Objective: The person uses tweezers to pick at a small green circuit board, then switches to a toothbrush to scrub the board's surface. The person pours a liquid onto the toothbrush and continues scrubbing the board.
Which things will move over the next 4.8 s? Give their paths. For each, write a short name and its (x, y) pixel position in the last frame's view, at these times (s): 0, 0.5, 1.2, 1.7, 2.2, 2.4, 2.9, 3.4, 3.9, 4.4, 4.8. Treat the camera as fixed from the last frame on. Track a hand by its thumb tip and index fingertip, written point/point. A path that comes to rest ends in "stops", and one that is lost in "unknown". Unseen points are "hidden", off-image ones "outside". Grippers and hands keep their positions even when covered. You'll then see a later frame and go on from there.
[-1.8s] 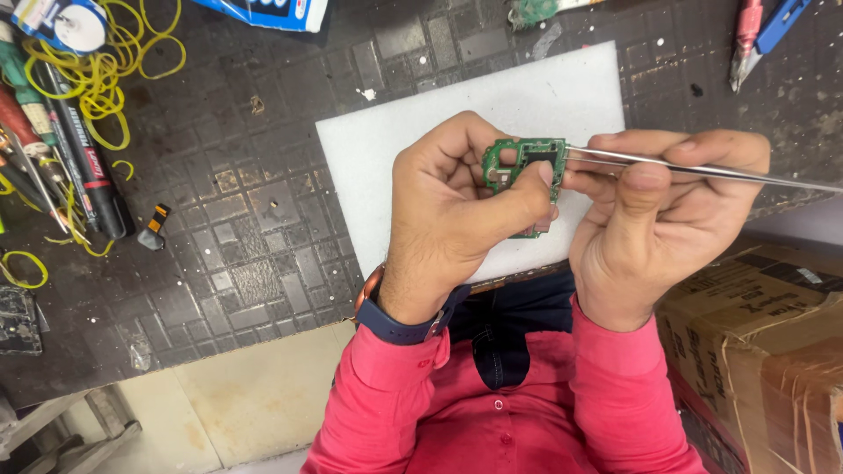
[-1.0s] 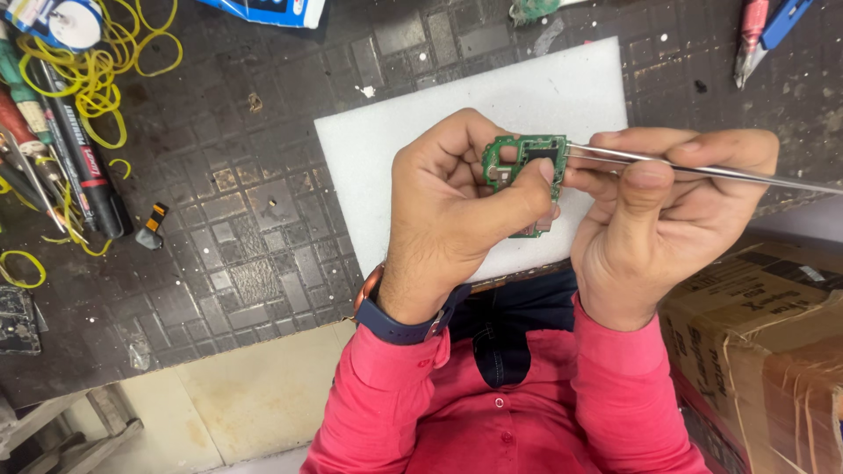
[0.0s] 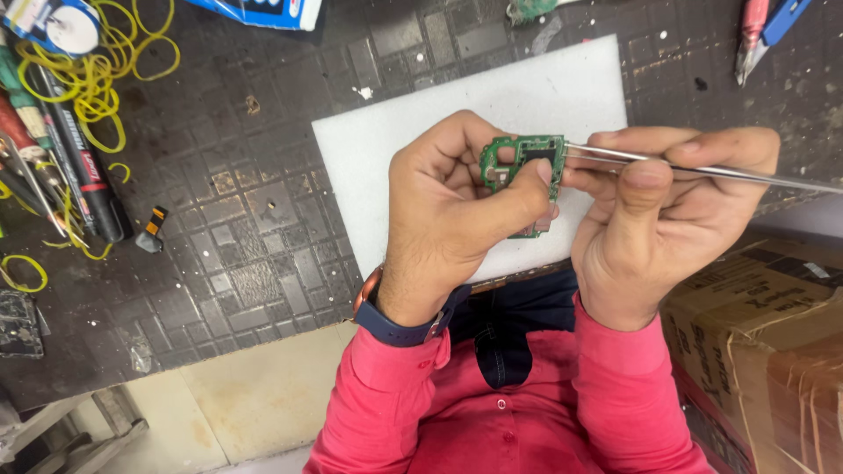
small green circuit board: (524, 176) (528, 173) (523, 176) (523, 177) (476, 148) (476, 146) (482, 150) (486, 159) (491, 162) (496, 165) (497, 168)
long metal tweezers: (707, 171) (713, 167) (707, 173) (711, 171) (668, 189) (594, 162) (558, 152) (556, 161) (574, 164) stops
left hand: (545, 172)/(517, 168) (545, 168)/(514, 167) (541, 170)/(518, 168) (542, 171)/(519, 169) (511, 153)/(510, 136) (508, 149)/(510, 130) (514, 155)/(513, 143) (521, 165)/(522, 149) (527, 169)/(528, 153) (533, 174)/(532, 160) (538, 175)/(536, 161)
right hand: (646, 167)/(683, 161) (647, 166)/(683, 160) (645, 166)/(681, 160) (651, 168)/(680, 161) (698, 200)/(619, 158) (609, 172)/(603, 152) (566, 151)/(564, 144) (536, 156)/(557, 152) (532, 158)/(557, 152) (536, 155)/(560, 157) (537, 158)/(562, 160)

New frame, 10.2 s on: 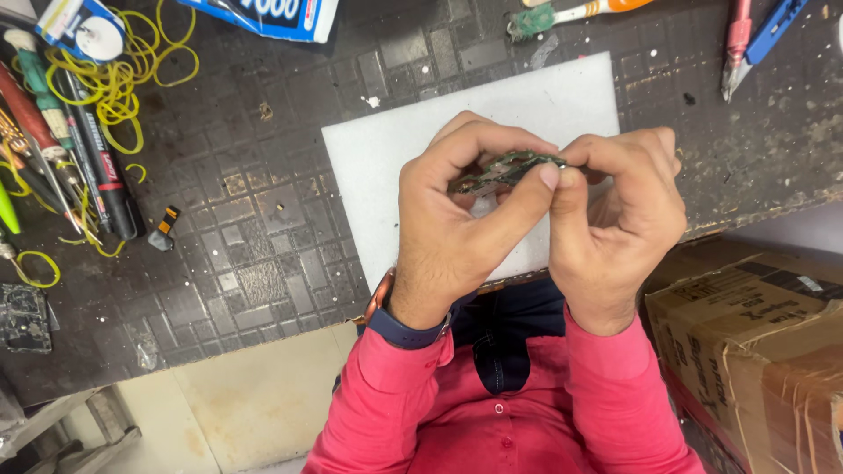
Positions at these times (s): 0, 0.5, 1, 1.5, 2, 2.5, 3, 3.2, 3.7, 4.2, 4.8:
small green circuit board: (504, 171) (501, 173) (502, 175) (502, 174) (498, 179) (497, 181) (497, 175) (504, 172) (494, 156) (476, 130) (478, 131)
long metal tweezers: hidden hidden hidden hidden hidden hidden hidden hidden (612, 165) (639, 211) (691, 167)
left hand: (552, 177)/(544, 166) (548, 177)/(545, 163) (551, 181)/(544, 165) (547, 178)/(538, 171) (544, 180)/(532, 168) (544, 179)/(534, 165) (543, 176)/(533, 170) (548, 173)/(537, 166) (484, 130)/(477, 122) (512, 142)/(464, 97) (504, 145)/(465, 94)
right hand: (548, 157)/(562, 165) (547, 157)/(561, 166) (547, 162)/(562, 167) (547, 157)/(562, 165) (541, 164)/(556, 172) (539, 165)/(554, 173) (543, 164)/(557, 173) (551, 156)/(564, 166) (601, 152)/(599, 146) (632, 219)/(654, 194) (669, 167)/(687, 166)

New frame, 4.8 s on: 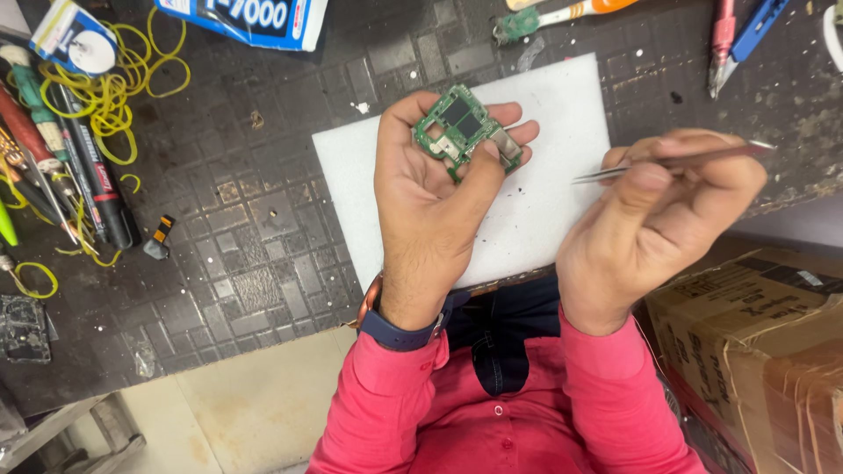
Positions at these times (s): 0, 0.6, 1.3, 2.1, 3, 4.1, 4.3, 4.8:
small green circuit board: (465, 130) (466, 131) (462, 135) (465, 131) (503, 154) (511, 165) stops
long metal tweezers: (674, 162) (658, 163) (647, 162) (634, 185) (661, 168) stops
left hand: (491, 144)/(452, 94) (492, 145)/(452, 97) (487, 139)/(452, 100) (487, 135)/(451, 79) (524, 166)/(521, 117) (529, 177)/(538, 132) (518, 174)/(536, 131) (516, 176)/(533, 133)
right hand: (652, 163)/(671, 162) (666, 162)/(671, 157) (622, 163)/(651, 148) (571, 165)/(635, 173) (610, 167)/(657, 158) (608, 156)/(650, 152) (606, 154)/(647, 154) (609, 160)/(642, 161)

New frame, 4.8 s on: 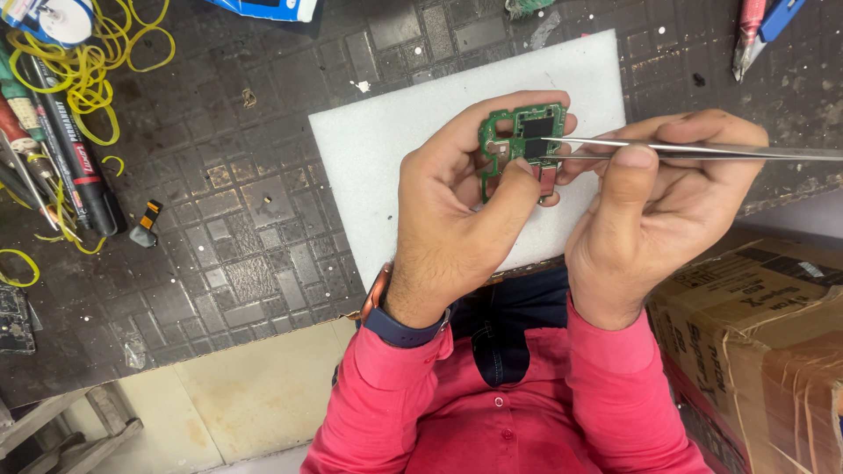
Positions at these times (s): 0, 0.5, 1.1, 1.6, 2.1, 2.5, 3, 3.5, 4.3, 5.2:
small green circuit board: (522, 149) (525, 141) (528, 138) (538, 144) (531, 140) (530, 148) (552, 158) (468, 176) (465, 164) (462, 162)
long metal tweezers: (695, 150) (695, 157) (696, 173) (698, 161) (695, 169) (703, 168) (743, 189) (759, 185) (695, 167) (595, 248)
left hand: (527, 161)/(549, 113) (520, 158)/(543, 102) (521, 166)/(543, 94) (526, 170)/(555, 104) (521, 166)/(548, 95) (523, 166)/(550, 104) (538, 190)/(505, 80) (479, 213)/(460, 118) (463, 212)/(444, 142) (458, 204)/(442, 139)
right hand: (634, 144)/(669, 146) (624, 149)/(668, 147) (611, 148)/(634, 149) (620, 145)/(647, 147) (598, 148)/(638, 145) (631, 161)/(649, 159) (672, 172)/(670, 174) (686, 173)/(676, 171) (611, 136)/(621, 126) (547, 215)/(584, 208)

